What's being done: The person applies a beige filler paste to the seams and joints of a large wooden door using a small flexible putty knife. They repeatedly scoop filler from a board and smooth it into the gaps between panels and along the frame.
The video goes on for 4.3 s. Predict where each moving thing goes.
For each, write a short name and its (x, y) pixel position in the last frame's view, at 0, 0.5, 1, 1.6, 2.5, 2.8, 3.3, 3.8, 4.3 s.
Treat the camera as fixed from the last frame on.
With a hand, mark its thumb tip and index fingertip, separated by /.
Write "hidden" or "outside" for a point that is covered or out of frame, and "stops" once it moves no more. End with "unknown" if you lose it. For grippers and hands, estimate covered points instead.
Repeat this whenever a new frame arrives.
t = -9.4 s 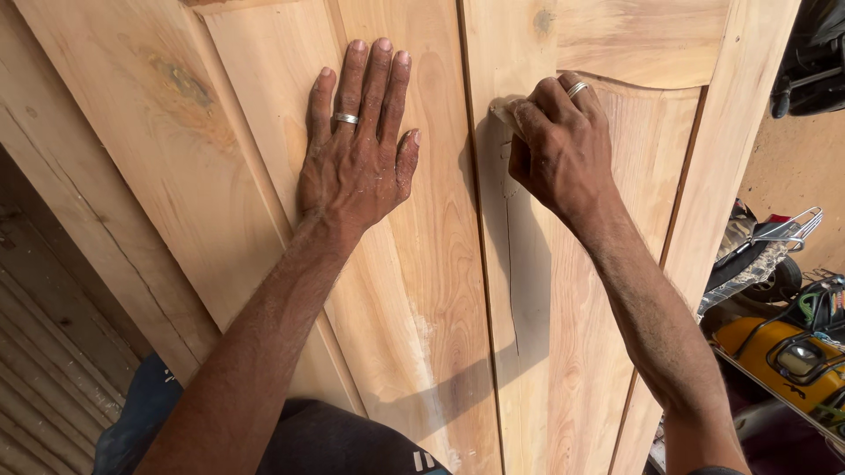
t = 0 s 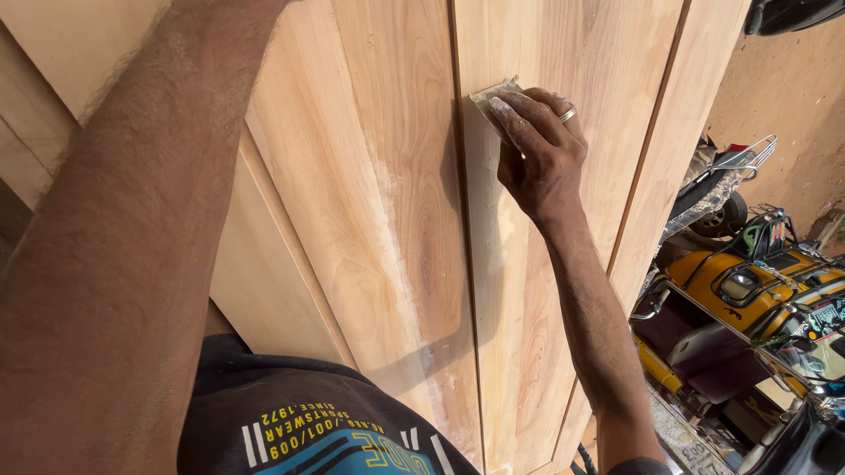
small flexible putty knife: (496, 102) (517, 157) (523, 185) (684, 297) outside outside outside outside (677, 78)
right hand: (515, 125)/(494, 104) (530, 182)/(507, 157) (535, 214)/(515, 186) (689, 320)/(698, 310) outside outside outside outside (682, 77)/(659, 89)

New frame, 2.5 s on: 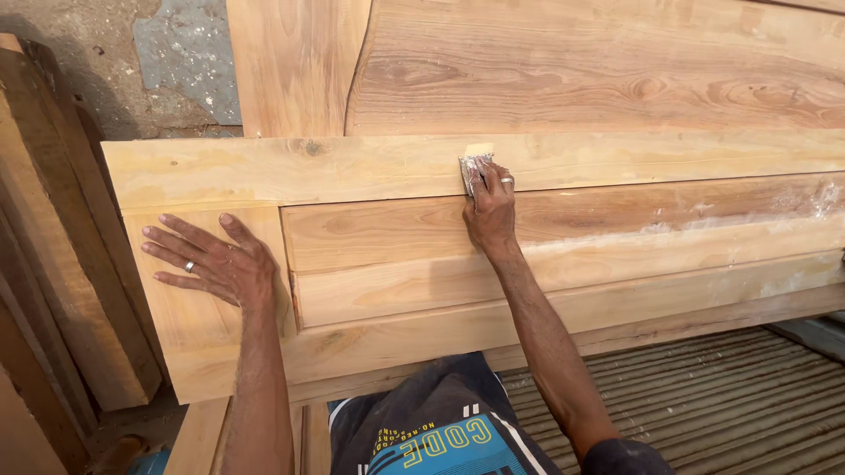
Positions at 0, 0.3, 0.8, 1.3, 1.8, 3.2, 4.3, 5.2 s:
small flexible putty knife: (475, 170) (455, 173) (476, 179) (525, 183) (563, 174) (420, 194) (352, 170) (416, 224)
left hand: (224, 224)/(163, 228) (234, 217)/(175, 219) (245, 225)/(186, 232) (242, 212)/(181, 222) (250, 215)/(192, 222) (232, 219)/(167, 224) (267, 241)/(207, 243) (251, 230)/(198, 228)
right hand: (481, 200)/(474, 171) (454, 197)/(452, 169) (472, 184)/(475, 183) (527, 187)/(529, 175) (563, 175)/(562, 183) (430, 189)/(423, 187) (374, 181)/(346, 173) (414, 231)/(408, 221)

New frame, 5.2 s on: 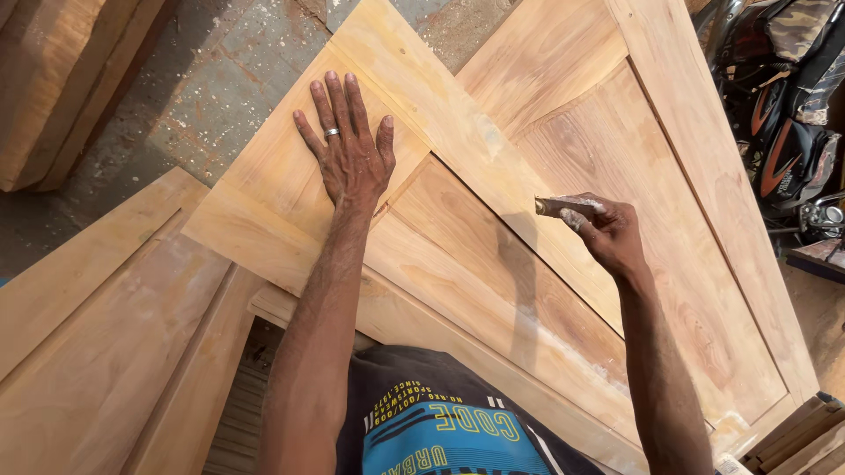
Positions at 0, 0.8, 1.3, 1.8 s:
small flexible putty knife: (560, 207) (540, 366) (412, 239) (387, 226)
left hand: (390, 113)/(348, 71) (412, 289)/(410, 289) (321, 326)/(269, 311) (320, 345)/(279, 321)
right hand: (555, 212)/(550, 201) (554, 375)/(553, 363) (420, 248)/(417, 234) (395, 235)/(388, 215)

